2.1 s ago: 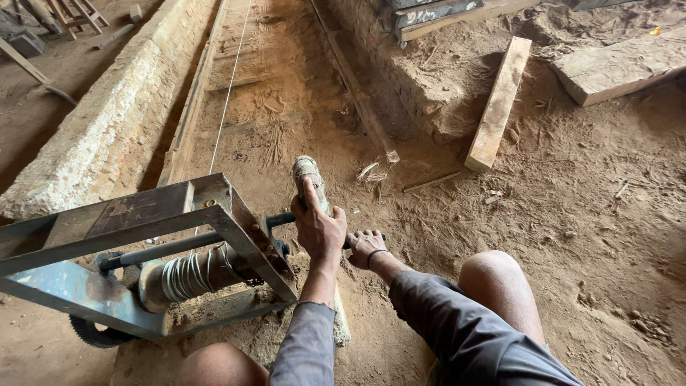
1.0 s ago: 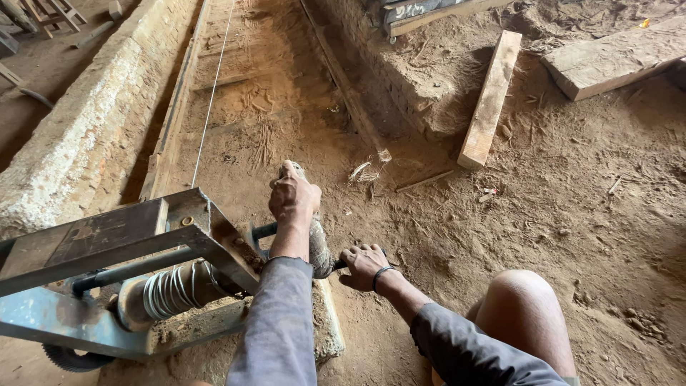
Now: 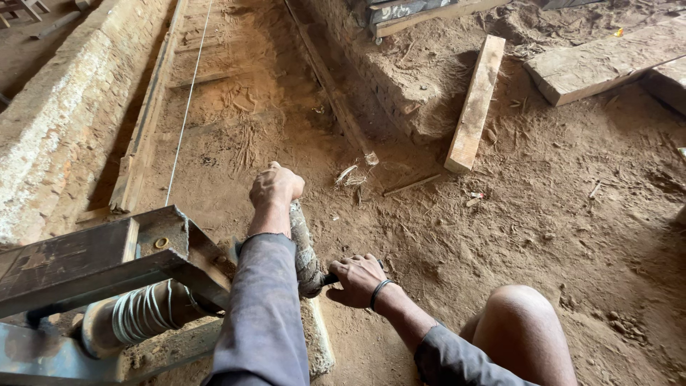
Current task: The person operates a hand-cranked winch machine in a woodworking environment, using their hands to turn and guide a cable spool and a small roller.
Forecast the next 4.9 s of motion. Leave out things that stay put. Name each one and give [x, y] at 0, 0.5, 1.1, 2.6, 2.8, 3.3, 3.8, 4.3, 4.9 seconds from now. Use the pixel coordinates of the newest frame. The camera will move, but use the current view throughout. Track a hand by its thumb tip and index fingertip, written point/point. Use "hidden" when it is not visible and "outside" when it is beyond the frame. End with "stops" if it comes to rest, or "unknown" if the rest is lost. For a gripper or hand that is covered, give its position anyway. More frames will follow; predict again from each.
left hand: [287, 187]/[271, 171] [291, 186]/[280, 181] [294, 189]/[288, 197] [298, 182]/[286, 186] [285, 165]/[273, 169] [261, 207]/[269, 200] [291, 280]/[294, 276] [298, 277]/[303, 268] [284, 265]/[292, 258]
right hand: [329, 294]/[339, 280] [328, 282]/[336, 277] [326, 270]/[335, 274] [302, 255]/[288, 206] [305, 249]/[293, 203] [305, 247]/[292, 203] [302, 246]/[284, 204] [299, 240]/[287, 199] [293, 211]/[315, 209]

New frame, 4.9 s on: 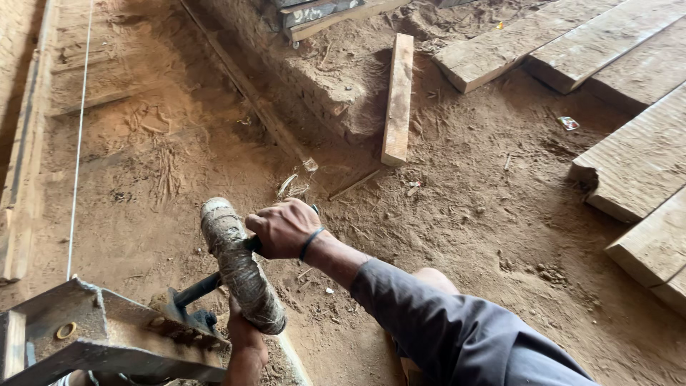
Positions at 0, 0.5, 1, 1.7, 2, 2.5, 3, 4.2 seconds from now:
cloth-wrapped winch handwheel with crank handle: [242, 267] [242, 266] [238, 261] [245, 256] [235, 261] [239, 263] [229, 258] [238, 266]
left hand: [235, 298]/[242, 288] [222, 287]/[248, 279] [219, 287]/[255, 278] [274, 287]/[256, 281] [275, 292]/[236, 282] [279, 295]/[220, 282] [273, 285]/[226, 264] [246, 247]/[206, 212]
right hand: [239, 238]/[264, 230] [233, 228]/[264, 216] [229, 217]/[257, 204] [234, 204]/[258, 196] [229, 209]/[252, 199] [231, 209]/[249, 195] [223, 213]/[244, 197] [237, 221]/[247, 212]

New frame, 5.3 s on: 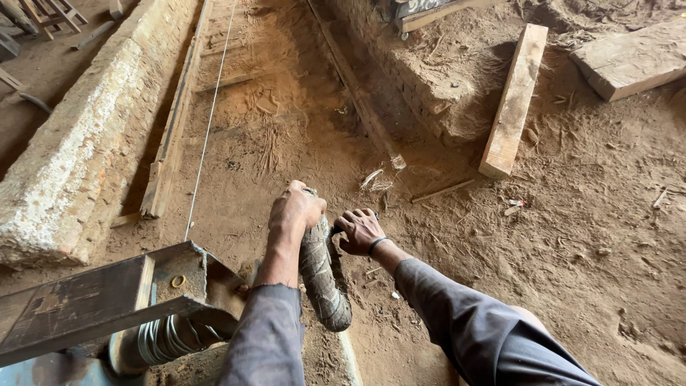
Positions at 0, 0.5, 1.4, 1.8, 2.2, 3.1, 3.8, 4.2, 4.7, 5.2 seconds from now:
left hand: [314, 209]/[297, 187] [320, 201]/[311, 200] [310, 220]/[289, 186] [313, 239]/[286, 212] [319, 251]/[292, 227] [340, 258]/[297, 235] [318, 244]/[291, 207] [317, 234]/[291, 197] [319, 233]/[292, 193] [319, 223]/[297, 193]
right hand: [342, 239]/[338, 226] [342, 252]/[341, 239] [346, 264]/[344, 247] [348, 275]/[349, 252] [356, 291]/[355, 268] [361, 309]/[358, 288] [359, 313]/[364, 301] [361, 314]/[369, 305] stops

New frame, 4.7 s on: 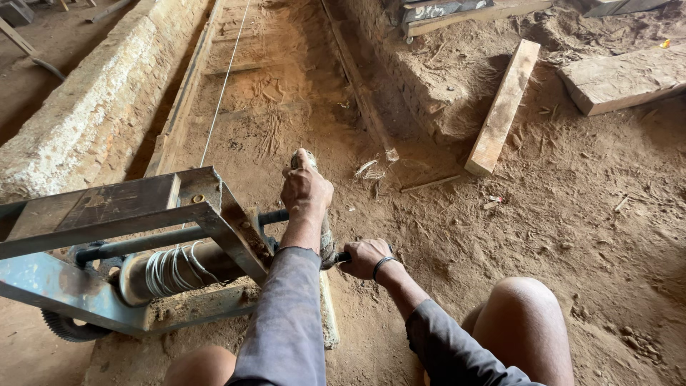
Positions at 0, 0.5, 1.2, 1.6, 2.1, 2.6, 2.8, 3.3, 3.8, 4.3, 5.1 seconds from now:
left hand: [315, 185]/[296, 150] [315, 179]/[300, 153] [314, 169]/[303, 157] [313, 166]/[304, 164] [320, 163]/[311, 167] [324, 162]/[316, 166] [324, 162]/[316, 166] [322, 160]/[313, 165] [311, 149]/[303, 145] [309, 247]/[295, 233] [321, 243]/[324, 255]
right hand: [342, 266]/[351, 262] [343, 265]/[352, 259] [344, 258]/[352, 256] [341, 251]/[350, 248] [338, 235]/[346, 238] [333, 223]/[343, 224] [324, 221]/[340, 219] [325, 213]/[340, 213] [322, 213]/[337, 215] [322, 213]/[338, 213] [320, 208]/[336, 205]

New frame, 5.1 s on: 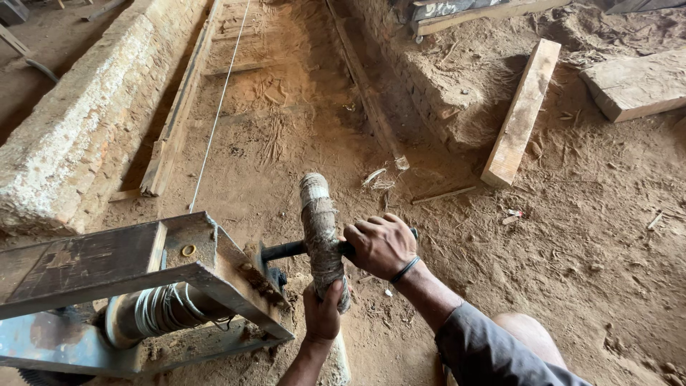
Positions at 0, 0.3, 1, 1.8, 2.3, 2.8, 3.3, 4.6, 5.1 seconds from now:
left hand: [339, 282]/[341, 293] [336, 275]/[342, 288] [326, 249]/[338, 259] [323, 223]/[328, 231] [329, 222]/[313, 224] [347, 244]/[297, 226] [346, 267]/[306, 238] [349, 241]/[322, 208] [337, 232]/[313, 194]
right hand: [337, 244]/[355, 239] [334, 238]/[353, 231] [330, 205]/[352, 211] [335, 180]/[348, 187] [328, 175]/[348, 182] [328, 180]/[345, 181] [329, 178]/[346, 179] [331, 186]/[343, 182] [331, 191]/[342, 186]

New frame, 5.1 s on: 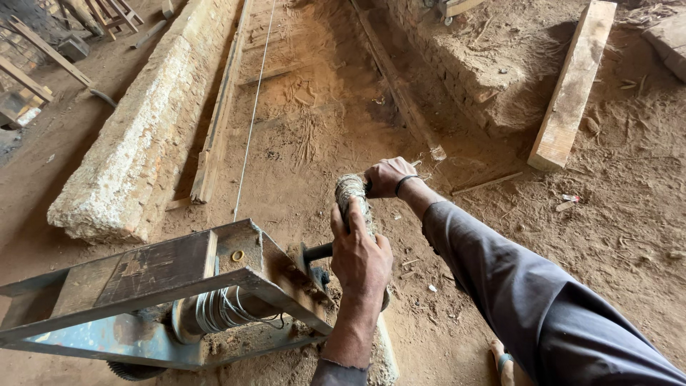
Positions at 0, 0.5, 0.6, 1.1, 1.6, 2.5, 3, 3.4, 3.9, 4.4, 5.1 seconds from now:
left hand: [373, 233]/[347, 197] [369, 223]/[346, 187] [369, 219]/[346, 183] [367, 216]/[344, 182] [362, 206]/[348, 184] [357, 200]/[345, 183] [356, 195]/[342, 179] [356, 191]/[340, 175] [356, 190]/[342, 175] [359, 185]/[344, 173] [379, 240]/[331, 206]
right hand: [366, 191]/[377, 185] [370, 197]/[372, 188] [372, 203]/[371, 189] [372, 210]/[368, 195] [369, 221]/[371, 198] [373, 226]/[374, 208] [379, 232]/[376, 217] [380, 236]/[377, 223] [382, 235]/[379, 225] [384, 240]/[382, 231] [379, 237]/[379, 228]

